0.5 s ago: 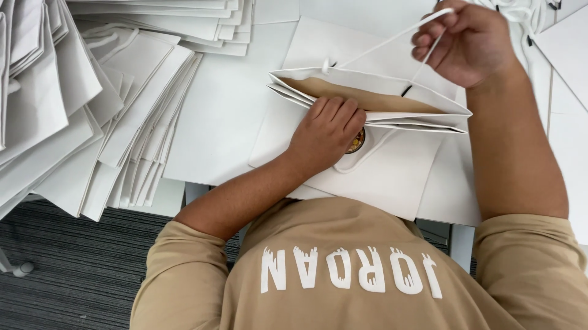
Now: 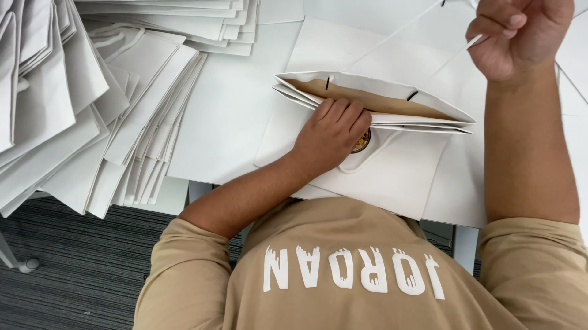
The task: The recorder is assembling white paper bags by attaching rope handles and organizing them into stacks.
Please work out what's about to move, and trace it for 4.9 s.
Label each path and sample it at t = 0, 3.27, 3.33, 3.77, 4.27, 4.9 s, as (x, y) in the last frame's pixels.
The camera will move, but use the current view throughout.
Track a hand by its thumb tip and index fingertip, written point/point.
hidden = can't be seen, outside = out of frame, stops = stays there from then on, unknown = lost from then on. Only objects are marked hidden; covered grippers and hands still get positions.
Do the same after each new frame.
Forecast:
white paper bag with round logo: (375, 112) (305, 83) (318, 82) (293, 101) (275, 91) (316, 109)
white paper bag: (381, 179) outside outside outside outside outside
white rope handle: (441, 27) (288, 28) (299, 31) (279, 27) (264, 25) (317, 54)
pile of white rope handles: (391, 3) (391, 3) (391, 3) (391, 3) (484, 8) hidden
loose stack of flat white paper bags: (576, 60) (576, 60) (576, 60) (576, 60) (576, 60) outside
left hand: (356, 127)/(364, 113) (210, 75)/(198, 53) (221, 76)/(212, 56) (196, 77)/(188, 48) (179, 80)/(169, 49) (229, 85)/(227, 54)

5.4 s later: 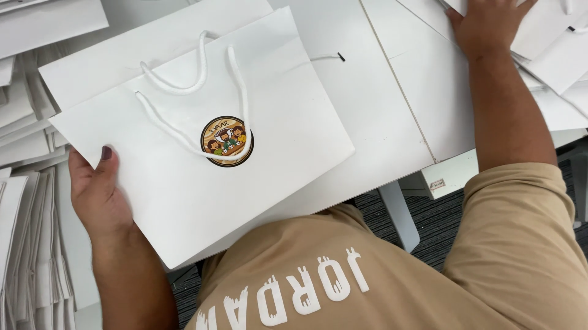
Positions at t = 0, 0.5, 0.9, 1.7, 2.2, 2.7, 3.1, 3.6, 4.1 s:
white paper bag with round logo: (210, 138) (208, 134) (206, 131) (218, 129) (214, 128) (192, 125) (243, 98) outside outside
white paper bag: (138, 55) (138, 55) (137, 51) (145, 50) (143, 51) (94, 54) (125, 29) hidden hidden
white rope handle: (184, 90) (183, 86) (179, 83) (190, 79) (185, 79) (151, 75) (198, 43) hidden hidden
pile of white rope handles: hidden hidden hidden (208, 4) (208, 4) (208, 4) (208, 4) (208, 4) (228, 9)
loose stack of flat white paper bags: (512, 36) (519, 37) (559, 45) (525, 42) (534, 42) (535, 38) outside stops
left hand: (107, 153)/(92, 126) (108, 149)/(100, 128) (109, 143)/(100, 122) (117, 138)/(105, 118) (114, 139)/(104, 118) (89, 145)/(74, 123) (133, 110)/(114, 87) (244, 7)/outside (232, 3)/outside

